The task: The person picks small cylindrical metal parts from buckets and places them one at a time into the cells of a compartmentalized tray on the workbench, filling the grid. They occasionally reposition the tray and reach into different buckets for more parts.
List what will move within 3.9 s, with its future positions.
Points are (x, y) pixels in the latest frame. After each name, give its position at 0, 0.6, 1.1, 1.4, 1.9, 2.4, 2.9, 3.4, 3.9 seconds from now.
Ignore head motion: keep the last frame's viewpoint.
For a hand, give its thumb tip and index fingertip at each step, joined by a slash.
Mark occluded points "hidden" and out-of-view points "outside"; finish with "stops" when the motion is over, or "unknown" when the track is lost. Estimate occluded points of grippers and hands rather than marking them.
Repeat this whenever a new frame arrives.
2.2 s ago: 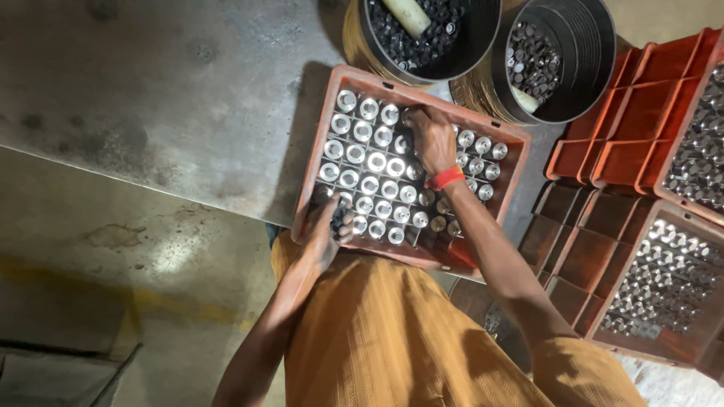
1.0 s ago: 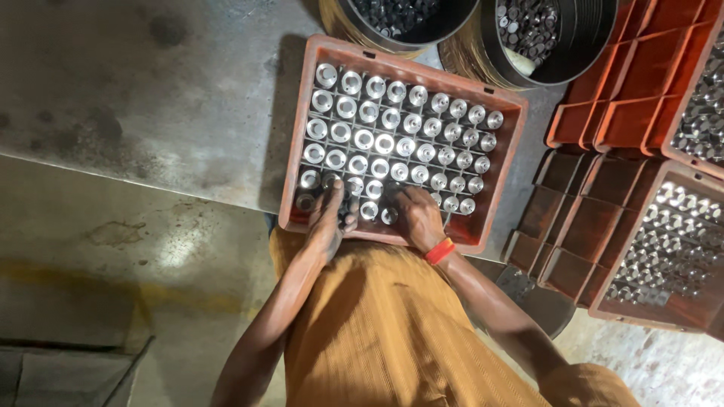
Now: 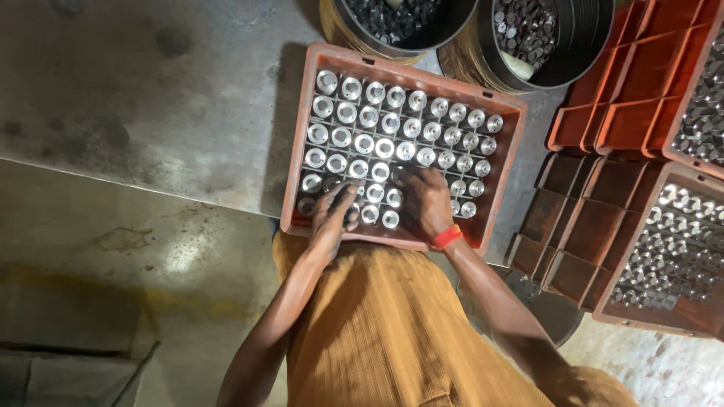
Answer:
handful of small black caps: (346, 211) (356, 209) (348, 207) (368, 207) (354, 201) (352, 203) (352, 209) (348, 220) (373, 220)
left hand: (354, 191)/(361, 186) (363, 189)/(361, 187) (352, 187)/(362, 175) (369, 190)/(378, 178) (351, 178)/(369, 175) (349, 182)/(360, 180) (351, 185)/(364, 172) (348, 201)/(359, 204) (385, 211)/(390, 199)
right hand: (407, 188)/(401, 175) (391, 189)/(389, 180) (403, 162)/(409, 147) (388, 183)/(385, 175) (410, 142)/(413, 136) (424, 120)/(429, 112) (416, 127)/(423, 108) (419, 211)/(419, 198) (398, 222)/(401, 197)

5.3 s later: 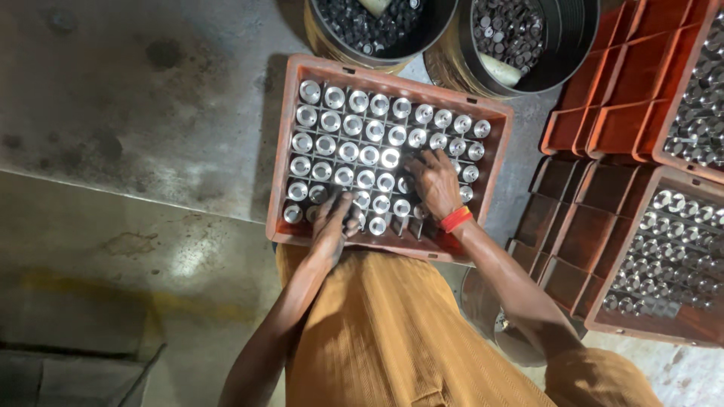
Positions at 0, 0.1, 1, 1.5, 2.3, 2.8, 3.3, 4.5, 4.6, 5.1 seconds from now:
handful of small black caps: (346, 219) (350, 215) (353, 215) (344, 218) (366, 237) (333, 241) hidden hidden hidden hidden
handful of small black caps: hidden hidden hidden hidden hidden hidden hidden hidden (313, 23) (338, 133)
left hand: (347, 195)/(356, 194) (354, 195)/(364, 185) (350, 192)/(361, 186) (336, 198)/(341, 195) (365, 202)/(375, 202) (332, 214)/(341, 217) (345, 71)/(338, 57) outside outside (341, 106)/(342, 103)
right hand: (415, 174)/(409, 159) (410, 178)/(413, 159) (401, 172)/(411, 147) (430, 118)/(432, 110) (396, 214)/(396, 201) (415, 226)/(408, 209) (446, 208)/(448, 192) (394, 226)/(403, 207) (397, 224)/(405, 205) (429, 218)/(432, 203)

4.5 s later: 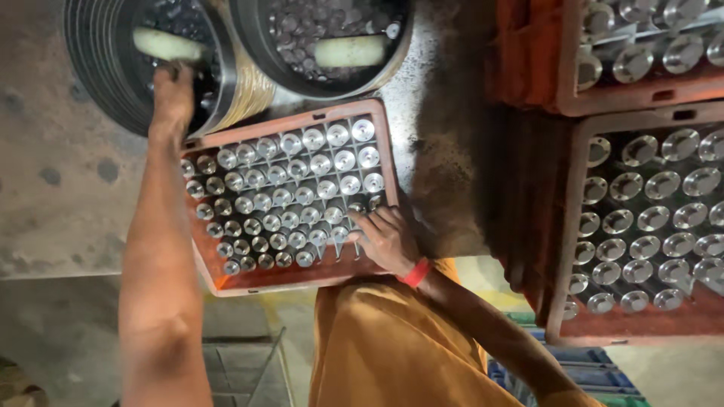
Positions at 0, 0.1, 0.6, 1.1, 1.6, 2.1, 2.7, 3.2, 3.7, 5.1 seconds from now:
handful of small black caps: hidden (182, 81) (242, 178) (334, 239) (337, 233) (347, 224) (335, 219) (339, 219) (343, 218) (355, 224)
left hand: (186, 40)/(183, 35) (169, 38)/(178, 44) (227, 155)/(236, 145) (335, 229)/(342, 203) (326, 221)/(339, 214) (350, 221)/(351, 194) (325, 200)/(341, 197) (337, 201)/(353, 192) (334, 204)/(343, 194) (352, 214)/(356, 197)
right hand: (353, 234)/(352, 214) (358, 230)/(354, 211) (394, 211)/(389, 195) (377, 223)/(373, 207) (383, 203)/(375, 190) (362, 217)/(361, 199) (390, 171)/(374, 162) (372, 183)/(368, 162) (376, 149)/(360, 137) (358, 212)/(357, 194)

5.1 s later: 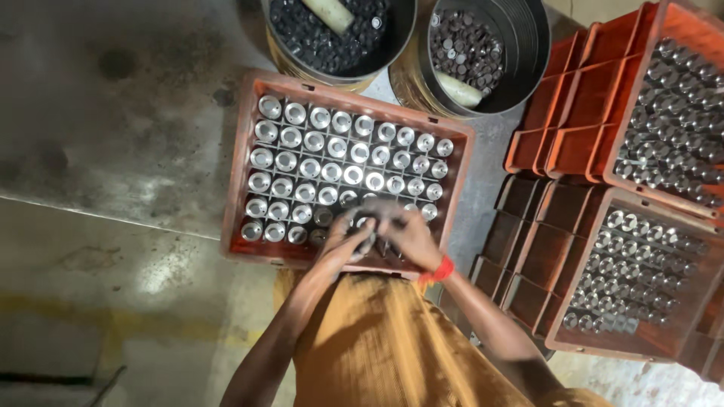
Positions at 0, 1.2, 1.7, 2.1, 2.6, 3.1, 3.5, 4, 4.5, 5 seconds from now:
handful of small black caps: hidden hidden hidden hidden hidden hidden hidden (310, 65) (354, 239) (339, 228)
left hand: (369, 225)/(367, 212) (361, 214)/(366, 208) (343, 193)/(347, 192) (323, 43)/(322, 23) (314, 83)/(334, 69) (352, 84)/(348, 47) (342, 28)/(336, 44) (304, 11)/(324, 31) (360, 219)/(368, 217) (341, 210)/(352, 209)
right hand: (375, 223)/(374, 209) (374, 224)/(372, 214) (415, 182)/(413, 171) (456, 184)/(455, 174) (439, 191)/(440, 181) (437, 187)/(440, 176) (436, 186)/(438, 176) (439, 180)/(442, 170) (393, 221)/(395, 210) (410, 204)/(405, 187)

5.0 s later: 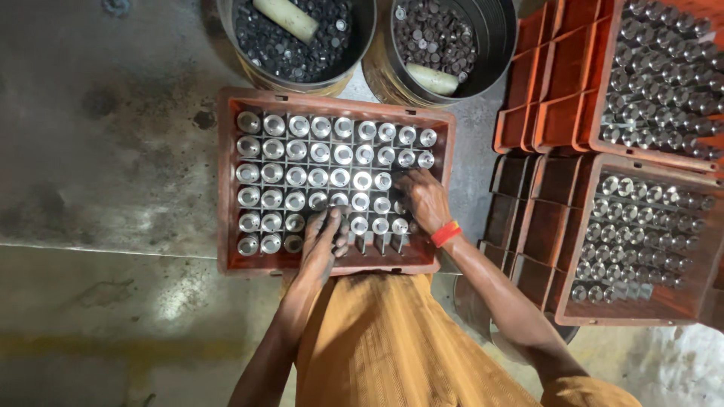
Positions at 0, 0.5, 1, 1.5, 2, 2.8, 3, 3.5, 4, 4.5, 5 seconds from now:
handful of small black caps: (337, 231) (357, 244) (348, 240) (351, 239) (353, 245) (357, 248) (359, 242) (343, 245) hidden hidden hidden
left hand: (336, 213)/(348, 210) (362, 228)/(373, 225) (347, 218)/(360, 225) (352, 219)/(364, 223) (358, 224)/(371, 227) (360, 230)/(363, 235) (372, 232)/(380, 230) (350, 227)/(352, 225) (313, 68)/(303, 62) (322, 82)/(317, 71) (270, 12)/(281, 29)
right hand: (405, 198)/(397, 182) (397, 225)/(396, 214) (400, 218)/(401, 197) (405, 233)/(407, 221) (399, 242)/(397, 223) (422, 216)/(415, 204) (407, 229)/(410, 210) (428, 246)/(420, 230) (441, 226)/(444, 211) (443, 202)/(449, 193) (444, 193)/(449, 183)

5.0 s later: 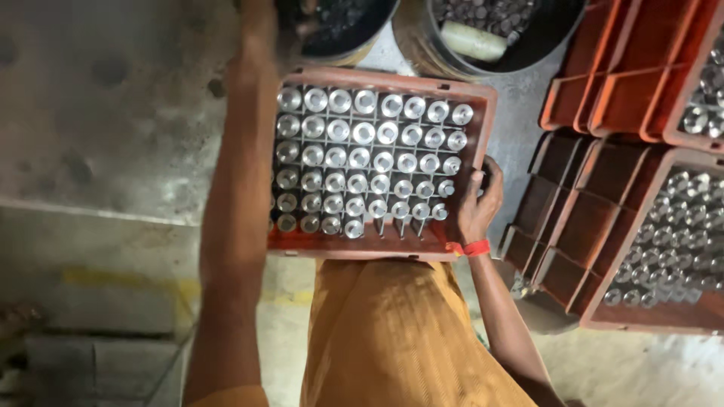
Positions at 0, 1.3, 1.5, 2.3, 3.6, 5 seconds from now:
handful of small black caps: (290, 28) (317, 258) (311, 256) (307, 261) (316, 270) (354, 230)
left hand: outside (306, 238)/(323, 237) (300, 237)/(317, 235) (296, 242)/(312, 241) (304, 251)/(322, 251) (348, 214)/(364, 207)
right hand: (478, 170)/(486, 157) (419, 223)/(408, 213) (428, 221)/(433, 215) (424, 209)/(423, 208) (429, 224)/(427, 216) (451, 155)/(452, 143)

